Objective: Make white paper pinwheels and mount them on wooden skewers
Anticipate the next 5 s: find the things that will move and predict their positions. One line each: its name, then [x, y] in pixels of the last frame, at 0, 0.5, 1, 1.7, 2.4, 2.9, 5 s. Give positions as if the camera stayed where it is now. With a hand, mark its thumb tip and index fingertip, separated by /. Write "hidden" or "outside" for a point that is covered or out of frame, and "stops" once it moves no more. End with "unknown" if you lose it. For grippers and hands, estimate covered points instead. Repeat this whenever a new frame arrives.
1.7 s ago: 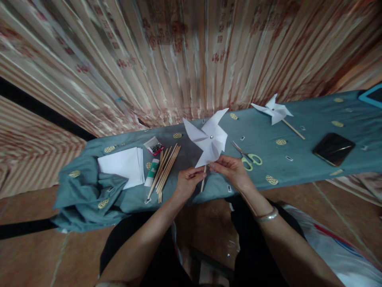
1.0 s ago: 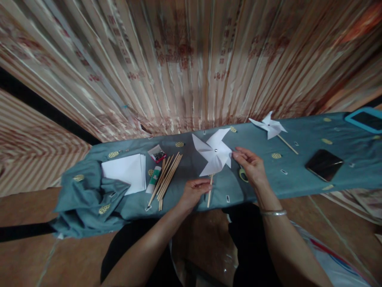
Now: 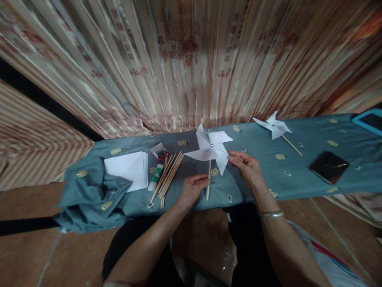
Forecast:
white paper pinwheel on a wooden skewer: [211, 149] [210, 149] [210, 149] [206, 140] [214, 138] [252, 131] [268, 131]
left hand: [213, 181]/[209, 177] [213, 180]/[209, 175] [213, 180]/[210, 175] [211, 172]/[209, 168] [215, 174]/[212, 166] [217, 183]/[213, 174] [217, 191]/[214, 183]
right hand: [228, 158]/[229, 154] [222, 162]/[223, 157] [218, 166]/[218, 161] [208, 183]/[209, 184] [209, 182]/[212, 183] [255, 168]/[257, 173] [276, 152]/[281, 154]

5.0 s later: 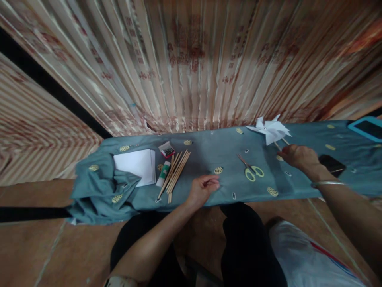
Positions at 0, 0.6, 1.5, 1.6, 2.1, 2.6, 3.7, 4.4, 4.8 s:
square sheet of white paper: [136, 166] [136, 166] [136, 166] [136, 166] [135, 166] [136, 166] [133, 158] [204, 173] [216, 176]
left hand: [223, 186]/[219, 179] [205, 189]/[207, 183] [154, 177]/[156, 173] [153, 181]/[153, 173] [149, 180]/[153, 178] [146, 178]/[149, 178] [132, 165]/[134, 165] [216, 194]/[216, 195] [230, 199]/[231, 191]
right hand: [277, 153]/[282, 155] [206, 166]/[204, 167] [200, 171]/[198, 171] [200, 171]/[198, 172] [200, 172]/[198, 172] [201, 172]/[198, 172] [201, 173]/[197, 172] [225, 179]/[218, 164] [228, 186]/[221, 184]

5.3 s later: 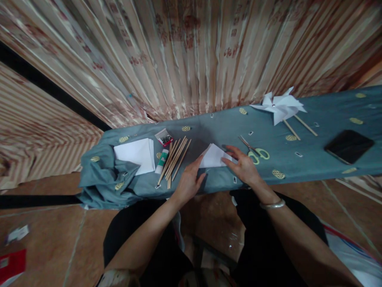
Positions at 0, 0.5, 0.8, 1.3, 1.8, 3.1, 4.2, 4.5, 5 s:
square sheet of white paper: [213, 157] [210, 157] [210, 156] [210, 156] [210, 157] [213, 158] [217, 160] [222, 151] [215, 162]
left hand: [204, 173]/[203, 156] [216, 189]/[215, 171] [216, 189]/[215, 170] [216, 189]/[215, 170] [216, 189]/[215, 170] [214, 189]/[215, 170] [212, 181]/[210, 162] [210, 172]/[203, 149] [205, 166]/[209, 147]
right hand: [223, 159]/[224, 147] [222, 157]/[218, 152] [221, 157]/[218, 153] [221, 157]/[217, 152] [221, 157]/[218, 152] [231, 164]/[230, 153] [229, 163]/[228, 155] [236, 157]/[235, 151] [224, 166]/[220, 156]

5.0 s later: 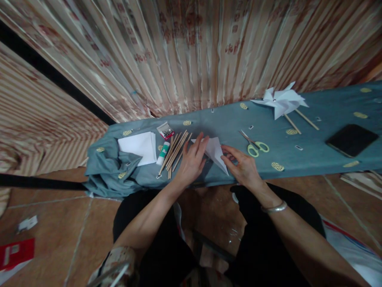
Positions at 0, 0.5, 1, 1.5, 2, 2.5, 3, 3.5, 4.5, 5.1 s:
square sheet of white paper: [214, 151] [216, 155] [215, 153] [216, 159] [215, 155] [211, 154] stops
left hand: [204, 157]/[208, 138] [211, 172]/[211, 167] [206, 166]/[209, 166] [204, 173]/[210, 171] [205, 163]/[208, 151] [216, 182]/[217, 162] stops
right hand: [223, 156]/[219, 147] [232, 154]/[231, 145] [234, 162]/[219, 153] [230, 171]/[221, 168] [223, 157]/[223, 152] [221, 154]/[222, 148] [221, 151]/[223, 147] [220, 152]/[223, 147] [219, 156]/[221, 149] [218, 160]/[221, 150]

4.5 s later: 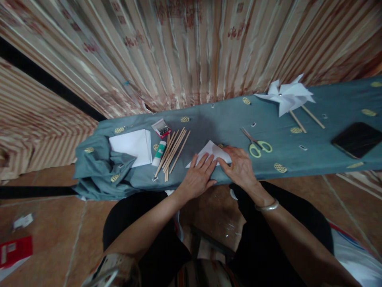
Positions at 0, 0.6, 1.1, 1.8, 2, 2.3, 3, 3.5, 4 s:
left hand: [217, 182]/[217, 161] [217, 183]/[215, 162] [215, 183]/[216, 162] [192, 188]/[191, 169] stops
right hand: [219, 157]/[221, 149] [218, 161]/[221, 150] [235, 161]/[235, 149] [237, 161]/[234, 152] [239, 162]/[234, 152] [245, 160]/[234, 148] [220, 162]/[209, 162] [230, 155]/[223, 152] [232, 160]/[225, 158]

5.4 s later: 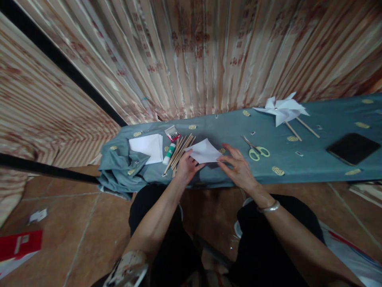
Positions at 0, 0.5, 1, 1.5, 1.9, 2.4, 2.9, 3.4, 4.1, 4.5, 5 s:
square sheet of white paper: [205, 151] [212, 157] [213, 156] [204, 136] [199, 136] [208, 141] [208, 142] [208, 143] [209, 145] [210, 145] [212, 147]
scissors with light green handles: [255, 149] [255, 149] [254, 148] [244, 149] [242, 161] [239, 169] [237, 170] stops
left hand: [192, 150]/[195, 149] [202, 148]/[202, 148] [204, 145]/[202, 146] [193, 128]/[191, 131] [188, 126]/[187, 129] [197, 130]/[194, 130] [197, 131]/[194, 130] [197, 131]/[194, 130] [198, 132]/[196, 135] [199, 133]/[198, 135] [202, 135]/[200, 137]
right hand: [219, 162]/[216, 162] [227, 156]/[222, 157] [253, 153]/[257, 148] [247, 153]/[245, 151] [241, 168]/[233, 160] [238, 179]/[229, 171] [237, 179]/[229, 172] [237, 180]/[229, 173] stops

